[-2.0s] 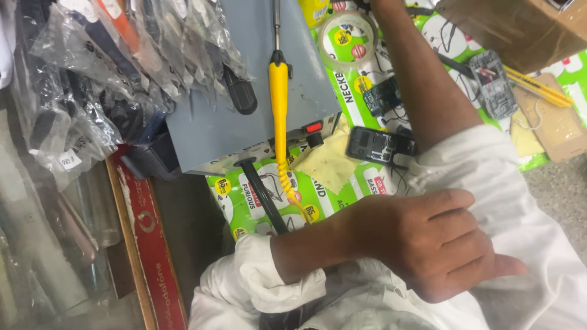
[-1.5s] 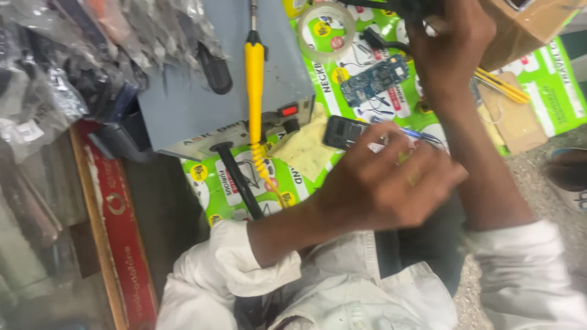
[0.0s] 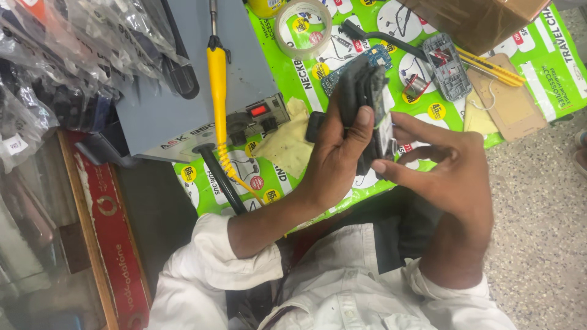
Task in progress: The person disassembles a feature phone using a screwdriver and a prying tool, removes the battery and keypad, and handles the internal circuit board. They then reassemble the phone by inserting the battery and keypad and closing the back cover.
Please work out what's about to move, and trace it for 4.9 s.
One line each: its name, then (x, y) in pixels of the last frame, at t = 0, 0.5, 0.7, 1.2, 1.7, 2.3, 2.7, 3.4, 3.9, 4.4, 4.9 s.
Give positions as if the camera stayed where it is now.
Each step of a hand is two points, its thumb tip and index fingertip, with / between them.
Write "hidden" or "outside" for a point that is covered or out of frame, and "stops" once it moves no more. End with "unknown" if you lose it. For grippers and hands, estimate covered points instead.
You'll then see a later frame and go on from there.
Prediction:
blue phone circuit board with screen: (382, 115) (347, 107) (337, 102) (348, 110) (384, 131) (427, 145) (429, 151) (417, 140) (486, 180) (427, 112) (401, 130)
black keypad phone housing: (351, 103) (301, 87) (289, 83) (304, 89) (347, 121) (374, 150) (369, 184) (364, 143) (367, 186) (340, 108) (332, 108)
black phone front frame with clear window: (363, 108) hidden hidden hidden (357, 128) (380, 148) (369, 188) (366, 147) (372, 189) hidden hidden
black phone back cover: (387, 138) (391, 161) (391, 152) (414, 91) (404, 105) stops
black phone inner chassis: hidden (390, 155) (392, 145) (421, 76) stops
left hand: (366, 112)/(360, 73) (327, 99)/(300, 63) (317, 94)/(296, 67) (320, 100)/(308, 72) (353, 107)/(340, 80) (382, 132)/(351, 93) (389, 139)/(404, 143) (364, 123)/(345, 88) (386, 143)/(405, 143) (355, 129)/(343, 78) (366, 149)/(377, 111)
right hand: (379, 165)/(393, 117) (421, 194)/(401, 157) (422, 182)/(405, 142) (418, 117)/(453, 72) (408, 170)/(400, 136) (469, 153)/(444, 138) (461, 129)/(436, 132) (470, 144)/(444, 136) (513, 152)/(481, 164) (442, 134)/(439, 113) (412, 145)/(415, 115)

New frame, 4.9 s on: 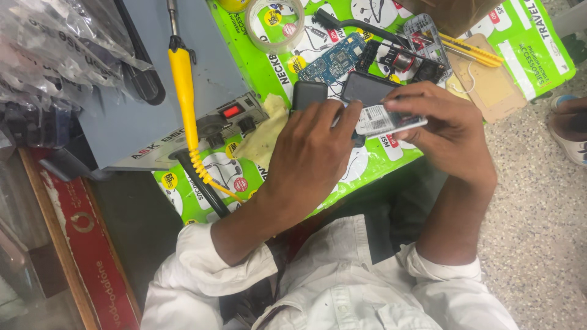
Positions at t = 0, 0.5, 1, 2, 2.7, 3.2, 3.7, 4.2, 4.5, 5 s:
blue phone circuit board with screen: (381, 119) (374, 113) (384, 117) (367, 119) (333, 122) (335, 123) (364, 138) (361, 146) (342, 133) (332, 120)
left hand: (347, 141)/(355, 102) (373, 141)/(371, 114) (372, 143)/(383, 116) (377, 139)/(348, 83) (337, 101)/(372, 94) (297, 84)/(370, 99) (344, 108)/(392, 137) (340, 108)/(390, 140) (316, 87)/(368, 115) (301, 88)/(350, 116)
right hand: (393, 134)/(393, 103) (377, 113)/(419, 84) (409, 113)/(440, 84) (388, 117)/(387, 95) (416, 116)/(420, 116) (397, 150)/(406, 124) (356, 141)/(379, 101) (357, 131)/(388, 97) (344, 109)/(356, 74) (348, 94)/(348, 79)

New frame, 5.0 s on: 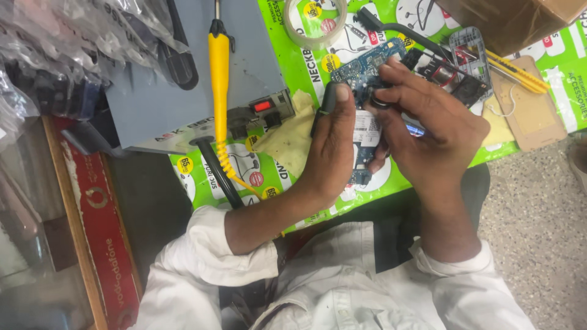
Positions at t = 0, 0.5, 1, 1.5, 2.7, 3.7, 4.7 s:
blue phone circuit board with screen: (365, 128) (376, 131) (384, 130) (380, 128) (309, 92) (320, 87) (339, 99)
black keypad phone housing: (326, 108) (326, 108) (326, 108) (326, 108) (343, 134) (374, 164) (391, 116)
black phone front frame with clear window: hidden hidden hidden hidden hidden (377, 160) (400, 112)
green rubber band: (324, 113) (324, 113) (324, 113) (324, 113) hidden hidden (399, 128)
left hand: (339, 91)/(383, 126) (349, 99)/(396, 133) (362, 109)/(397, 146) (360, 98)/(400, 136) (338, 100)/(337, 85) (359, 99)/(345, 86) (413, 150)/(387, 98)
right hand: (385, 104)/(390, 88) (404, 118)/(419, 98) (404, 115)/(417, 95) (401, 101)/(425, 70) (327, 162)/(334, 114) (377, 191)/(386, 139) (421, 171)/(431, 118)

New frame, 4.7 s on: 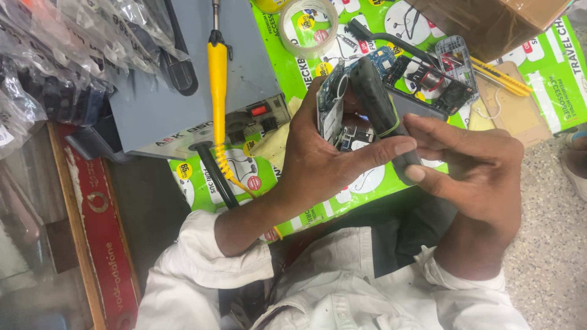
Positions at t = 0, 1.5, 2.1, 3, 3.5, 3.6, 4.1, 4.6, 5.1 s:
blue phone circuit board with screen: (331, 103) (349, 108) (337, 105) (337, 102) (333, 105) (332, 104) (323, 100) stops
black keypad phone housing: (378, 115) (369, 151) (363, 121) (359, 121) (357, 122) (355, 121) (348, 114) (347, 114) (355, 106)
black phone front frame with clear window: (390, 115) (475, 68) (487, 56) (418, 90) (428, 69) (417, 74) (373, 132) stops
black phone inner chassis: (429, 82) (429, 82) (429, 82) (429, 82) (429, 82) (429, 82) (429, 82) (431, 74) (391, 93)
green rubber band: (389, 129) (463, 47) (477, 31) (388, 78) (409, 46) (389, 62) (504, 129) stops
left hand: (402, 149)/(376, 101) (375, 133)/(399, 116) (391, 131)/(365, 101) (387, 131)/(363, 100) (379, 123)/(358, 100) (379, 123)/(357, 100) (370, 117)/(349, 94) (370, 114)/(349, 89) (382, 122)/(352, 82)
right hand: (412, 171)/(419, 121) (496, 118)/(486, 85) (469, 105)/(499, 64) (425, 126)/(437, 68) (466, 79)/(442, 58) (456, 80)/(429, 66) (409, 113)/(407, 86) (455, 86)/(468, 69) (410, 134)/(410, 102)

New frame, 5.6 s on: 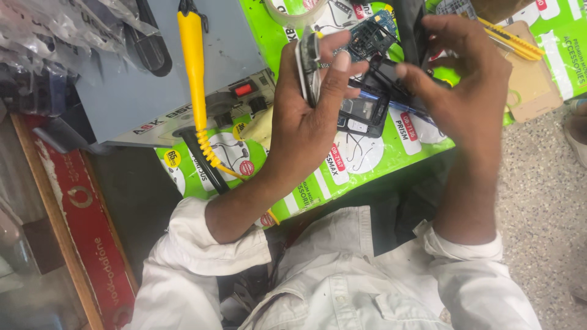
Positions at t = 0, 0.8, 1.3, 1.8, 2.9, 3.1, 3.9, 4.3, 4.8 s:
blue phone circuit board with screen: (309, 69) (358, 85) outside (426, 1) outside stops
black keypad phone housing: (412, 32) (354, 23) (354, 23) (354, 23) (355, 74) (359, 101) (400, 138) (424, 159) (336, 84)
left hand: (344, 63)/(336, 50) (358, 116)/(340, 41) (349, 108)/(338, 50) (331, 119)/(340, 65) (370, 90)/(317, 20) (376, 92)/(342, 46) (403, 149)/(421, 114) (399, 145)/(422, 128) (319, 68)/(292, 16)
right hand: (388, 75)/(416, 28) (394, 71)/(384, 53) (476, 1)/(485, 4) (452, 18)/outside (384, 113)/(381, 103) (428, 99)/(406, 70) (409, 165)/(391, 90) (478, 25)/(446, 29) (403, 147)/(381, 99)

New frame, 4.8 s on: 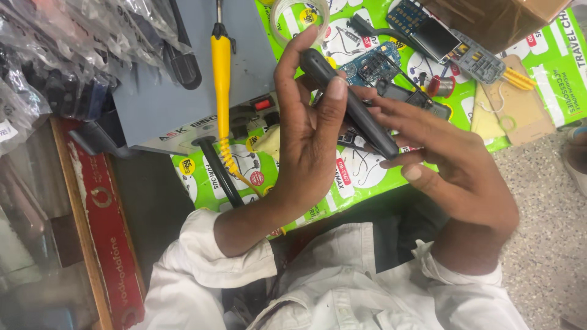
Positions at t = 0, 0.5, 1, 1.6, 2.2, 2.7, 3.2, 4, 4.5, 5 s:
black keypad phone housing: (349, 104) (341, 99) (353, 97) (467, 41) (342, 76) stops
black phone front frame with clear window: (350, 135) (350, 135) (350, 135) (350, 135) (350, 135) (382, 121) (417, 163) (402, 199) (347, 73) (294, 70)
black phone back cover: (413, 102) (413, 102) (413, 102) (413, 102) (413, 102) (413, 102) (413, 102) (413, 102) (413, 102) (419, 83)
black phone inner chassis: (394, 84) (394, 84) (394, 84) (394, 84) (394, 84) (394, 84) (394, 84) (394, 84) (394, 84) (410, 73)
left hand: (334, 90)/(310, 44) (336, 91)/(299, 44) (354, 115)/(311, 38) (349, 111)/(302, 62) (339, 111)/(318, 91) (358, 133)/(338, 120) (368, 144)/(356, 147) (399, 225)/(383, 186) (353, 98)/(361, 92) (306, 83)/(303, 66)
right hand: (407, 163)/(387, 120) (384, 153)/(381, 115) (403, 137)/(382, 114) (452, 82)/(458, 40) (368, 134)/(376, 95) (378, 154)/(392, 105) (419, 201)/(422, 141) (413, 231)/(394, 192) (451, 99)/(462, 81) (426, 95)/(437, 81)

